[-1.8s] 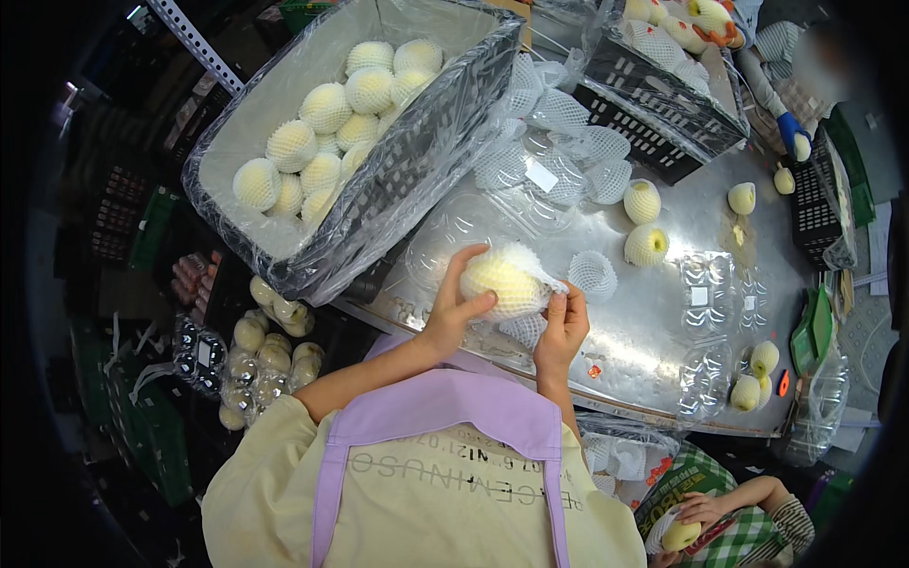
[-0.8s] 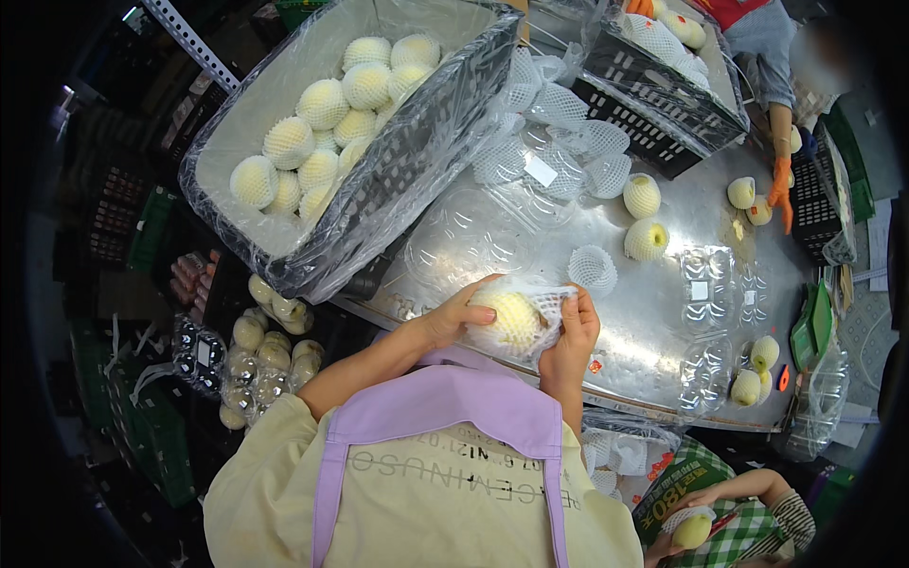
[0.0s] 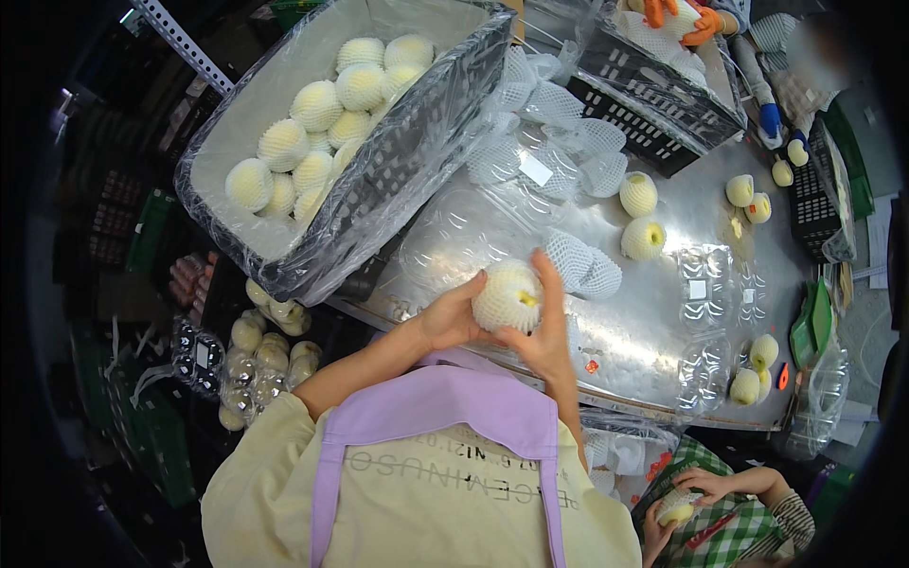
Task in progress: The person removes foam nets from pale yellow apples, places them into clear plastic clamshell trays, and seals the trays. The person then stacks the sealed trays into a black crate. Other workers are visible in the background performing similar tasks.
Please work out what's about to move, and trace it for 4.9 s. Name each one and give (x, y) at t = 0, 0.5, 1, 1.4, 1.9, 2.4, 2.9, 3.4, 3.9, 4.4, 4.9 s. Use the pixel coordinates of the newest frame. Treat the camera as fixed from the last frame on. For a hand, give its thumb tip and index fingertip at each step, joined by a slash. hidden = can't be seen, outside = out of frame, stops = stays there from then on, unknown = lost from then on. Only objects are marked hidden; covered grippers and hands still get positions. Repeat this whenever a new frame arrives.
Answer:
pale yellow apple: (507, 298) (488, 293) (486, 288) (485, 298) (495, 304) (501, 309) (511, 322) (505, 311) (518, 321) (589, 290) (598, 291)
white foam net: (504, 298) (592, 329) (501, 351) (511, 355) (522, 360) (530, 356) (539, 365) (536, 351) (549, 361) (544, 347) (536, 330)
left hand: (479, 269)/(514, 279) (467, 256)/(509, 274) (470, 259)/(496, 266) (486, 276)/(493, 272) (485, 271)/(512, 286) (488, 298)/(514, 280) (495, 364)/(522, 278) (489, 349)/(519, 276) (512, 352)/(530, 287) (524, 362)/(536, 289) (522, 316)/(519, 306)
right hand: (516, 311)/(541, 263) (610, 298)/(608, 284) (490, 322)/(507, 293) (489, 331)/(508, 310) (513, 336)/(526, 326) (512, 348)/(522, 333) (553, 333)/(552, 326) (516, 340)/(531, 323) (535, 341)/(554, 316) (619, 303)/(580, 278) (632, 311)/(603, 274)

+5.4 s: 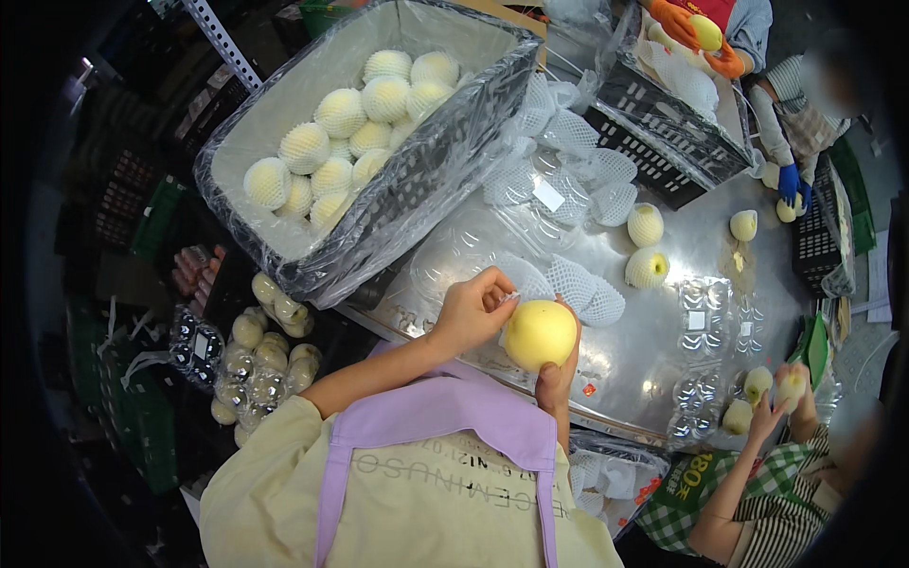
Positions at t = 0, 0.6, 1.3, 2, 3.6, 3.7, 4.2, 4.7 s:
pale yellow apple: (541, 334) (536, 328) (534, 308) (631, 268) (677, 256) stops
white foam net: (571, 283) (571, 283) (571, 283) (571, 283) (549, 306) (575, 303) (524, 346) (523, 349)
white foam net: (511, 315) (527, 315) (536, 301) (627, 268) (675, 258) stops
white foam net: (604, 301) (604, 301) (604, 301) (604, 301) (574, 313) (594, 325) (527, 359) (523, 359)
white foam net: (521, 277) (521, 277) (521, 277) (521, 277) (513, 358) (512, 357) (502, 356) (516, 352)
left hand: (516, 300)/(509, 295) (535, 336)/(535, 298) (526, 325)/(535, 292) (511, 314)/(517, 285) (510, 342)/(519, 333) (509, 348)/(517, 326) (507, 361)/(508, 340) (508, 369)/(512, 348)
right hand: (543, 362)/(562, 304) (519, 346)/(555, 304) (532, 328)/(554, 295) (644, 284)/(659, 262) (564, 310)/(573, 296) (591, 319)/(596, 302) (503, 375)/(533, 337) (527, 364)/(534, 341)

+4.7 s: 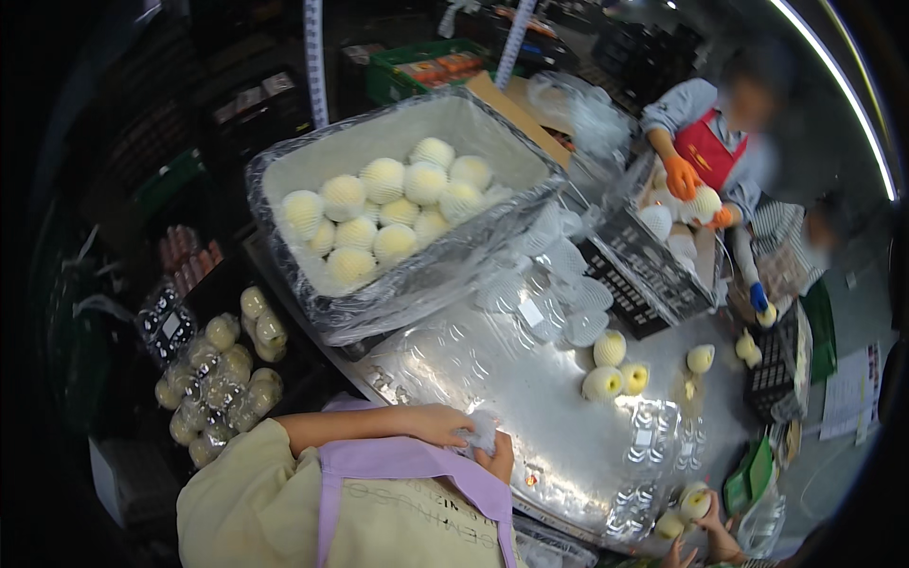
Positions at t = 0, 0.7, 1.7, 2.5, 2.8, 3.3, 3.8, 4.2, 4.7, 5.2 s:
pale yellow apple: (384, 180) (384, 180) (384, 180) (383, 188) (390, 166) (470, 363) (471, 393) (477, 376) (463, 401) (468, 418)
white foam net: (481, 432) (611, 287) hidden hidden hidden hidden hidden hidden hidden hidden
white foam net: (483, 437) (629, 290) hidden hidden hidden hidden hidden hidden hidden hidden
white foam net: (472, 435) (601, 320) hidden hidden hidden hidden hidden hidden hidden hidden
white foam net: (384, 180) (384, 180) (384, 180) (383, 188) (394, 166) (468, 368) (475, 395) (480, 377) (467, 404) (481, 439)
left hand: (464, 446)/(469, 429) (329, 247)/(331, 232) (346, 267)/(348, 248) (389, 204)/(406, 176) (394, 188)/(399, 143) (441, 320)/(479, 317) (459, 357)/(479, 375) (463, 360)/(473, 345) (455, 394)/(469, 364) (467, 421)/(480, 393)
right hand: (478, 447)/(489, 429) (615, 318)/(632, 308) (580, 234)/(597, 198) (539, 415)/(541, 408) (532, 395)/(531, 390) (514, 378)/(524, 322) (494, 390)/(501, 366) (513, 389)/(512, 362) (479, 419)/(506, 400) (481, 447)/(495, 436)

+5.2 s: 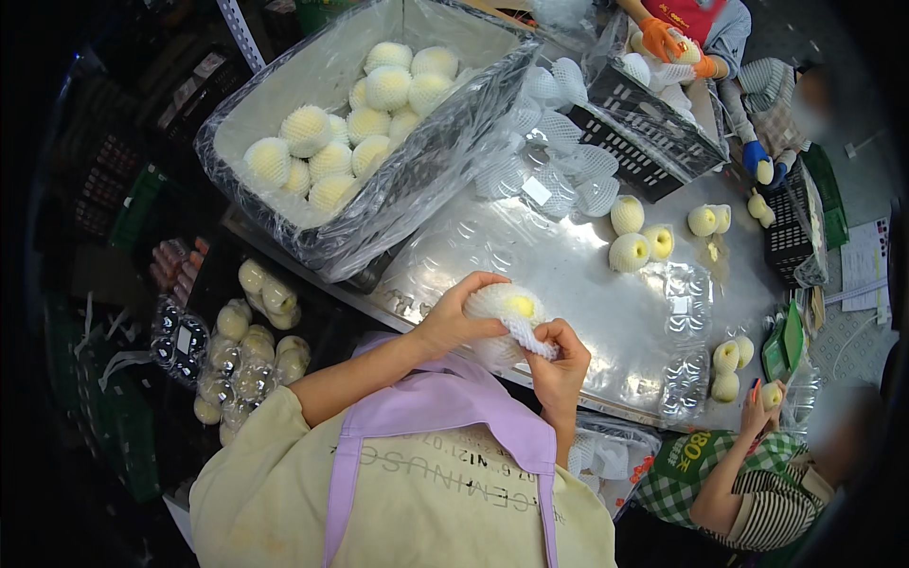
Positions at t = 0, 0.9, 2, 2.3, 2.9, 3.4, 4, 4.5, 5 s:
pale yellow apple: (503, 318) (500, 272) (518, 306) (514, 308) (502, 284) (496, 292) (500, 288) (515, 297) (517, 292)
white foam net: (523, 338) (561, 339) hidden hidden (584, 315) stops
white foam net: (497, 312) (497, 279) (525, 304) (577, 318) (512, 345) (518, 352) (515, 347) (516, 358) (524, 356)
left hand: (503, 322)/(508, 287) (500, 291)/(492, 243) (511, 283)/(524, 276) (489, 275)/(519, 283) (487, 266)/(498, 255) (496, 284)/(495, 261) (487, 270)/(497, 258) (490, 286)/(515, 277) (511, 321)/(510, 265)
right hand: (525, 347)/(537, 332) (581, 329)/(584, 312) (556, 299)/(546, 285) (599, 289)/(590, 274) (501, 328)/(525, 294) (499, 334)/(518, 308) (509, 327)/(520, 307) (518, 344)/(528, 331) (532, 341)/(537, 338)

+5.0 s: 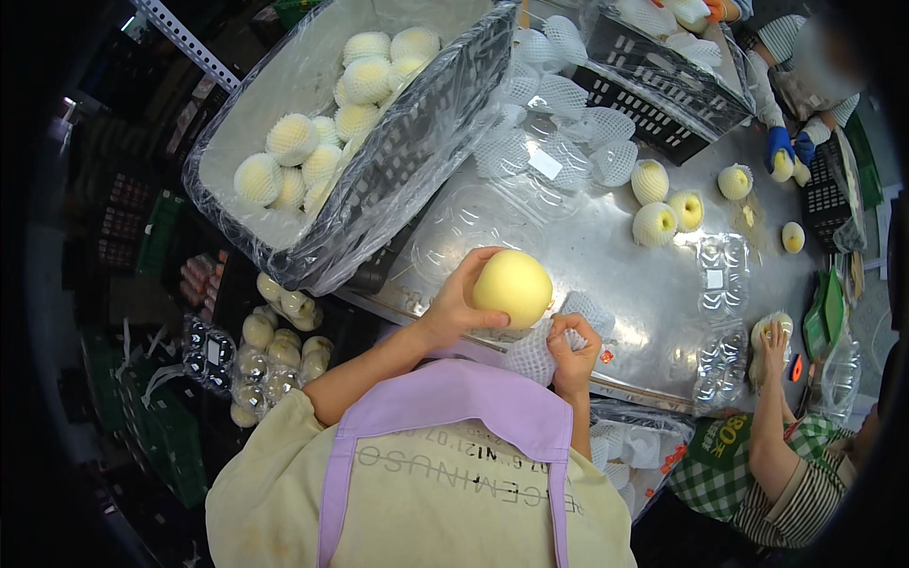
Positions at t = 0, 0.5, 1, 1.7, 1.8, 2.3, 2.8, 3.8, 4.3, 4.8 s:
pale yellow apple: (511, 290) (514, 303) (584, 280) (603, 294) (578, 312) (541, 309) (537, 299) (548, 281) (664, 244) (737, 218)
white foam net: (533, 354) (541, 358) (544, 343) (497, 288) (489, 280) (504, 283) (538, 280) (549, 272) (659, 243) (737, 218)
left hand: (509, 320)/(510, 256) (516, 334)/(526, 267) (531, 351)/(542, 280) (493, 265)/(487, 254) (492, 254)/(483, 244) (519, 278)/(514, 269) (540, 318)/(537, 253) (530, 312)/(549, 270) (519, 312)/(535, 280) (389, 333)/(416, 272)
right hand: (541, 336)/(547, 333) (540, 333)/(564, 290) (607, 293)/(581, 267) (619, 319)/(606, 276) (592, 335)/(581, 281) (524, 334)/(562, 277) (523, 328)/(554, 284) (532, 311)/(560, 266) (679, 268)/(677, 241) (748, 217)/(740, 215)

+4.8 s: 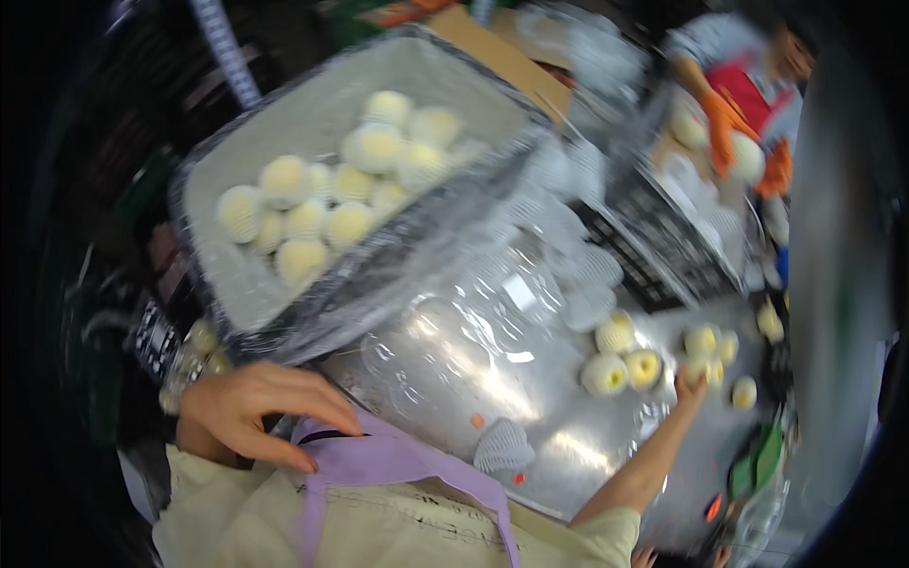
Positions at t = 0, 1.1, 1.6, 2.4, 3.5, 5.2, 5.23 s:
pale yellow apple: (695, 372) (670, 379) stops
pale yellow apple: (375, 146) (371, 118) (407, 395) (425, 397) (432, 411) (429, 448) (429, 448)
white foam net: (695, 372) (670, 379) stops
white foam net: (375, 146) (373, 116) (407, 395) (428, 395) (438, 416) (458, 454) (460, 454)
left hand: (317, 462)/(351, 423) (385, 134)/(385, 96) (385, 436)/(412, 342) (403, 405)/(428, 357) (400, 397)/(439, 366) (410, 482)/(439, 412) (409, 481)/(439, 412)
right hand: (707, 371)/(700, 366) (638, 428)/(645, 419) (425, 453)/(478, 365) (438, 434)/(474, 411) (471, 441)/(472, 440) (527, 463)/(532, 458) (526, 463)/(532, 458)

